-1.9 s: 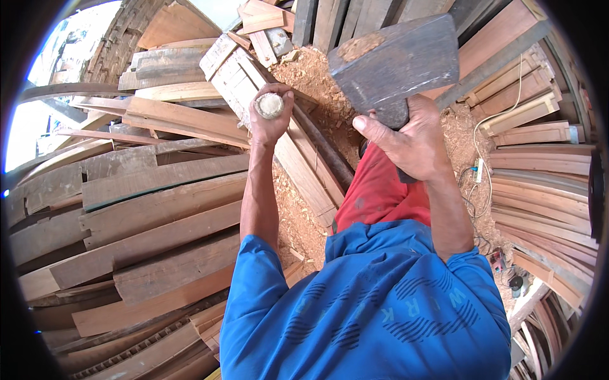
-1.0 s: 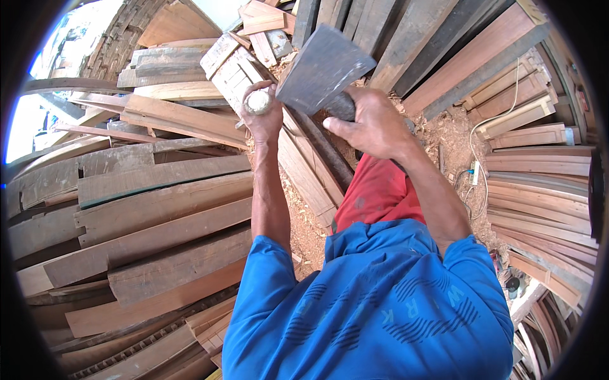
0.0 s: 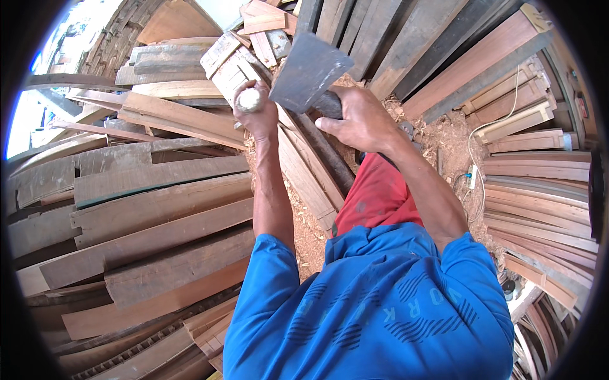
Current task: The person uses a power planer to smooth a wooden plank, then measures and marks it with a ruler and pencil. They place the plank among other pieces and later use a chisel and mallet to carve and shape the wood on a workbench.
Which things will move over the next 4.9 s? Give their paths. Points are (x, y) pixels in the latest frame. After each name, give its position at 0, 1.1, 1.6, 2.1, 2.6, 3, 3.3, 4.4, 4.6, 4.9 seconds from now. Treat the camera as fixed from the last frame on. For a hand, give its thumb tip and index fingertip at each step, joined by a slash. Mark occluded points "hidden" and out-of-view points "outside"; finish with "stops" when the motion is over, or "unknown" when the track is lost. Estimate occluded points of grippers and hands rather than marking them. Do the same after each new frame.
dark wooden mallet: (316, 85) (317, 81) (352, 59) (286, 80) (270, 85) (374, 149) (365, 134) (341, 87) stops
chisel with worn handle: (248, 102) (229, 98) (244, 94) (245, 99) (236, 99) (215, 138) (233, 146) (282, 78) (276, 91) (288, 100)
left hand: (268, 85)/(257, 81) (240, 81)/(237, 81) (261, 79)/(260, 76) (259, 85)/(248, 79) (250, 85)/(247, 80) (206, 123)/(205, 124) (244, 125)/(237, 124) (279, 165)/(268, 168) stops
right hand: (326, 123)/(327, 104) (317, 114)/(322, 98) (323, 85)/(330, 64) (303, 107)/(306, 93) (289, 105)/(296, 93) (354, 144)/(360, 149) (344, 120)/(348, 122) (270, 80)/(272, 83) (273, 93)/(277, 93) (291, 105)/(294, 106)

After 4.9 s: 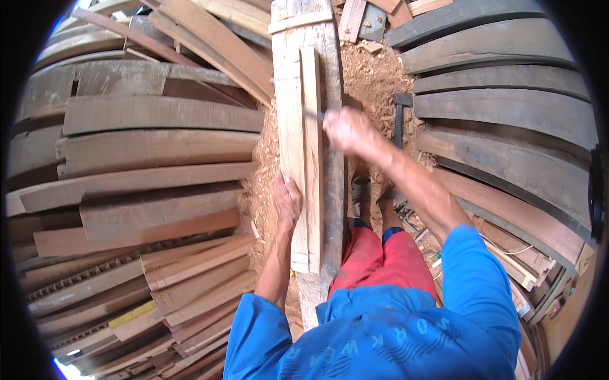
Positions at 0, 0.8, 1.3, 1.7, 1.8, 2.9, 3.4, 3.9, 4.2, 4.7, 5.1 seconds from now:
chisel with worn handle: (338, 123) (342, 156) (394, 211) (415, 218) (407, 221) (403, 215) (396, 210) (405, 191) (390, 171) (399, 225) (414, 275)
pale grooved wooden plank: (302, 157) (300, 161) (300, 157) (288, 158) (287, 159) (305, 157) (303, 171) (327, 177) (331, 177) (334, 183) (336, 171)
left hand: (288, 178)/(279, 168) (279, 177)/(271, 164) (323, 190)/(283, 169) (300, 199)/(271, 164) (300, 199)/(270, 164) (312, 250)/(291, 229) (310, 270)/(293, 237) (342, 264)/(332, 238) (330, 251)/(336, 236) (328, 246)/(342, 234) (325, 229)/(345, 221)
right hand: (337, 133)/(340, 134) (334, 161)/(342, 165) (382, 204)/(388, 207) (405, 210)/(409, 208) (398, 214)/(403, 212) (391, 204)/(397, 202) (385, 193)/(385, 201) (401, 181)/(396, 187) (375, 164)/(377, 169) (390, 226)/(397, 229) (393, 286)/(403, 281)

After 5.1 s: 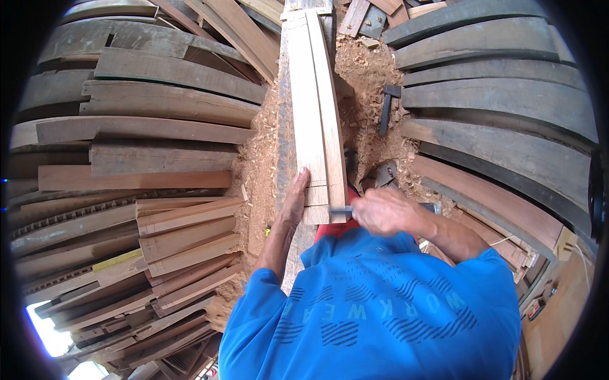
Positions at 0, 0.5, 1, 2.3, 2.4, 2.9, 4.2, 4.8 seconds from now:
chisel with worn handle: (379, 210) (427, 153) (404, 190) (396, 176) (395, 175) (365, 120) (287, 161) (279, 185)
pale grooved wooden plank: (316, 114) (290, 95) (294, 74) (291, 146) (292, 146) (300, 149) (302, 115) (271, 109)
left hand: (305, 166)/(322, 167) (234, 136)/(274, 115) (223, 97)/(280, 70) (277, 221)/(287, 210) (279, 223)/(288, 212) (293, 220)/(295, 212) (304, 165)/(293, 138) (294, 179)/(275, 168)
right hand: (360, 217)/(369, 216) (422, 132)/(418, 140) (397, 177)/(396, 183) (391, 163)/(388, 170) (390, 161)/(387, 168) (359, 111)/(361, 117) (341, 132)/(335, 134) (380, 138)/(384, 139)

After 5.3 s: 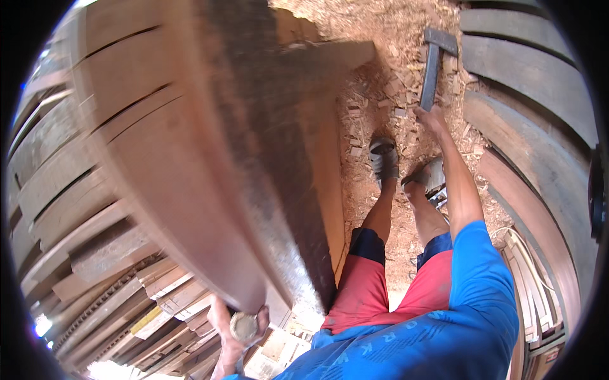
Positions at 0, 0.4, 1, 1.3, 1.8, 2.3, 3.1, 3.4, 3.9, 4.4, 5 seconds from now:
dark wooden mallet: (433, 65) (449, 157) (412, 278) hidden hidden outside outside outside outside outside hidden
chisel with worn handle: (244, 328) (246, 285) (278, 300) (243, 248) (244, 227) (248, 231) (256, 229) (255, 234) hidden hidden (101, 343)
pale grooved wooden plank: (171, 161) (269, 170) (292, 257) (268, 276) (265, 261) (254, 255) (259, 256) (257, 264) (257, 197) (258, 212) outside
left hand: (262, 306)/(233, 286) (280, 283)/(251, 268) (298, 307)/(281, 276) (283, 257)/(223, 201) (284, 228)/(232, 166) (287, 238)/(230, 172) (285, 236)/(229, 176) (282, 242)/(222, 182) (290, 207)/(241, 163) (296, 223)/(256, 162) outside/(105, 372)
right hand: (422, 109)/(427, 113) (459, 166)/(459, 171) (437, 252)/(431, 256) outside outside outside outside outside/(291, 375) outside outside outside

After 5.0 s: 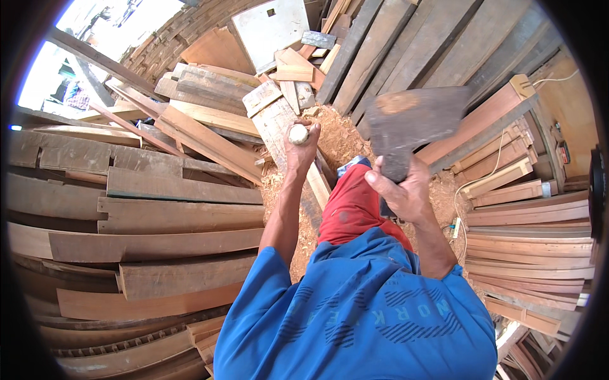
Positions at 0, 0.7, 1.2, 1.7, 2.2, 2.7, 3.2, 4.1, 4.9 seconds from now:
dark wooden mallet: (407, 133) (485, 144) (435, 106) (371, 61) (346, 93) (331, 136) (426, 104) (335, 118) (351, 65)
chisel with worn handle: (299, 136) (309, 139) (305, 150) (307, 150) (309, 155) (313, 163) (314, 135) (307, 152) (309, 150)
left hand: (316, 128)/(308, 127) (324, 135)/(321, 132) (320, 143)/(317, 139) (323, 147)/(321, 144) (325, 150)/(323, 148) (329, 159)/(322, 154) (330, 129)/(327, 129) (323, 145)/(321, 142) (325, 145)/(323, 141)
right hand: (370, 175)/(378, 165) (413, 162)/(429, 147) (356, 122)/(365, 111) (347, 112)/(352, 101) (347, 136)/(352, 123) (349, 170)/(353, 159) (387, 137)/(395, 133) (356, 149)/(358, 132) (339, 106)/(345, 91)

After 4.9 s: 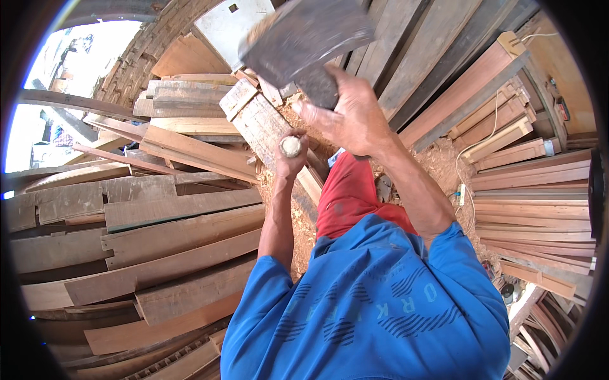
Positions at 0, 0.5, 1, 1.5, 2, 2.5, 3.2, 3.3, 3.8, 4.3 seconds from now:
dark wooden mallet: (309, 55) (297, 119) (310, 135) (346, 84) (337, 76) (302, 139) (306, 140) (303, 127) (328, 89) (290, 141)
chisel with worn handle: (291, 147) (293, 154) (297, 161) (316, 143) (285, 153) (302, 160) (294, 160) (296, 158) (288, 147) (293, 167)
left hand: (307, 139)/(305, 134) (309, 146)/(304, 138) (311, 151)/(302, 141) (325, 140)/(317, 128) (302, 144)/(297, 137) (312, 154)/(306, 141) (309, 151)/(306, 142) (312, 149)/(308, 140) (305, 138)/(300, 132) (306, 157)/(299, 146)
right hand: (303, 106)/(309, 86) (322, 147)/(322, 130) (334, 157)/(335, 143) (325, 127)/(329, 110) (294, 123)/(295, 99) (317, 156)/(318, 141) (329, 156)/(327, 142) (323, 156)/(321, 140) (319, 132)/(321, 113) (312, 155)/(313, 138)

